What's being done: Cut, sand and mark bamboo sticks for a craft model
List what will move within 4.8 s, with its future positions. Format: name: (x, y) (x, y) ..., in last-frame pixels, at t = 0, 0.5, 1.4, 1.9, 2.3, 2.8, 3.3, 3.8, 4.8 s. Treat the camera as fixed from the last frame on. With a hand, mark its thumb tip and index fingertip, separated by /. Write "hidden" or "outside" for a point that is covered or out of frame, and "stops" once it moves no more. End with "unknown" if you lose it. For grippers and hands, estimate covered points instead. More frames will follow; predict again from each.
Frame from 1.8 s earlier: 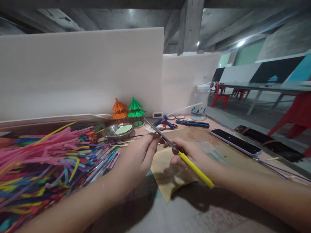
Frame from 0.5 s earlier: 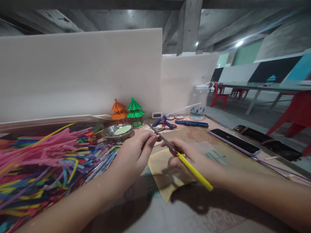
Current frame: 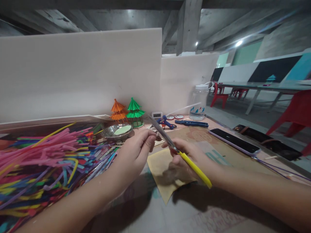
left hand: (155, 136)/(156, 147) (157, 136)/(159, 141) (154, 139)/(153, 142) (151, 140)/(153, 143) (155, 137)/(158, 144) (154, 139)/(157, 144) (154, 139)/(157, 143) (154, 138)/(156, 143) (153, 138)/(155, 144)
right hand: (166, 161)/(163, 150) (167, 158)/(162, 141) (165, 161)/(160, 148) (164, 163)/(159, 150) (165, 160)/(162, 149) (165, 161)/(161, 148) (165, 161)/(161, 149) (166, 160)/(160, 147) (166, 163)/(159, 147)

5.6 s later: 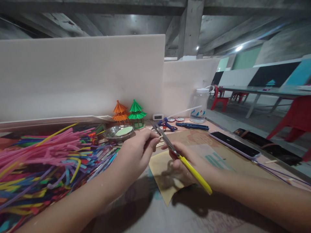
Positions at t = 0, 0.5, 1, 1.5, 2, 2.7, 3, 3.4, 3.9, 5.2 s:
yellow-handled scissors: (178, 155) (177, 154) (179, 153) (181, 155) (177, 141) stops
thin bamboo stick: (160, 137) (158, 137) (158, 137) (159, 137) (156, 138) (155, 155) (156, 160) (155, 158) (156, 162) (157, 161)
left hand: (156, 138)/(158, 145) (152, 140)/(155, 147) (156, 139)/(160, 142) (158, 138)/(159, 145) (156, 142)/(157, 145) (157, 157)/(156, 162) (161, 158)/(152, 166) (160, 157)/(154, 164) (160, 158)/(152, 166) (161, 159)/(153, 166)
right hand: (169, 164)/(162, 150) (166, 163)/(164, 151) (169, 163)/(165, 153) (172, 166)/(162, 148) (169, 147)/(170, 141) (175, 143)/(173, 135) stops

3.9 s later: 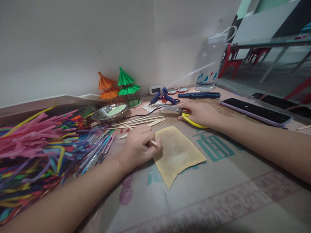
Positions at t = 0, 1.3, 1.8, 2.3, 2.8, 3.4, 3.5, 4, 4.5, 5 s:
thin bamboo stick: (153, 142) (155, 140) (155, 141) (155, 141) (155, 142) (156, 140) (156, 141) (156, 138) (155, 138) (148, 112)
left hand: (158, 137)/(148, 148) (161, 138)/(150, 147) (161, 141)/(153, 146) (160, 141)/(153, 146) (158, 144)/(155, 146) (160, 137)/(153, 145) (161, 137)/(153, 145) (159, 137)/(153, 144) (159, 136)/(153, 145) (145, 112)/(153, 120)

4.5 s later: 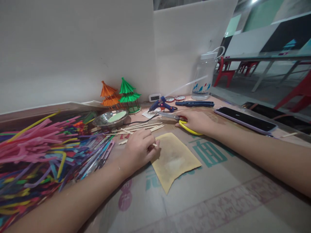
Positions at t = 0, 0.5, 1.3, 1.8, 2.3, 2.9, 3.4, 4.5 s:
yellow-handled scissors: (178, 120) (179, 120) (185, 108) (178, 134) (176, 137) (176, 138) (178, 138) (180, 120)
thin bamboo stick: (154, 144) hidden hidden hidden hidden hidden hidden (137, 141)
left hand: (157, 142)/(152, 150) (145, 120)/(153, 127) (141, 112)/(147, 119) (145, 120)/(151, 128) (145, 124)/(149, 132) (145, 125)/(148, 132) (146, 124)/(149, 135) (145, 140)/(145, 142)
right hand: (176, 125)/(174, 115) (177, 124)/(174, 115) (176, 114)/(176, 107) (164, 144)/(160, 129) (162, 150)/(159, 134) (161, 151)/(159, 135) (161, 149)/(163, 138) (174, 124)/(174, 116)

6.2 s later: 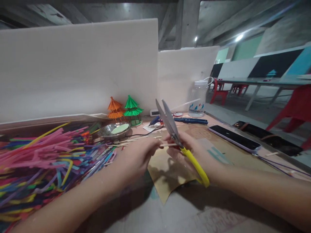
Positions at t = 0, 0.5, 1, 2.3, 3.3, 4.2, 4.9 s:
thin bamboo stick: (166, 146) (154, 129) stops
left hand: (158, 148)/(162, 151) (149, 135)/(156, 135) (145, 136)/(155, 129) (147, 139)/(156, 131) (147, 139)/(153, 133) (146, 138)/(152, 135) (147, 136)/(153, 129)

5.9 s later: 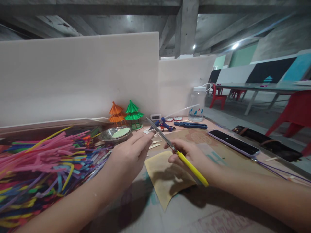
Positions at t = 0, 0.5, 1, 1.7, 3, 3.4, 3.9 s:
yellow-handled scissors: (176, 151) (176, 153) (176, 153) (178, 137) (176, 140) (176, 140) (182, 129)
thin bamboo stick: (155, 133) (155, 134) (156, 135) (153, 131) (143, 151) (145, 159) (145, 159)
thin bamboo stick: hidden hidden hidden hidden hidden (146, 150) (142, 134)
left hand: (150, 141)/(154, 135) (149, 140)/(153, 136) (149, 142)/(153, 138) (147, 139)/(152, 136) (140, 151)/(141, 155) (139, 154)/(139, 157) (137, 140)/(140, 139)
right hand: (164, 157)/(166, 152) (164, 158)/(163, 147) (164, 159)/(164, 151) (168, 142)/(169, 137) (174, 144)/(173, 134) (174, 144)/(173, 134) (177, 135)/(177, 130)

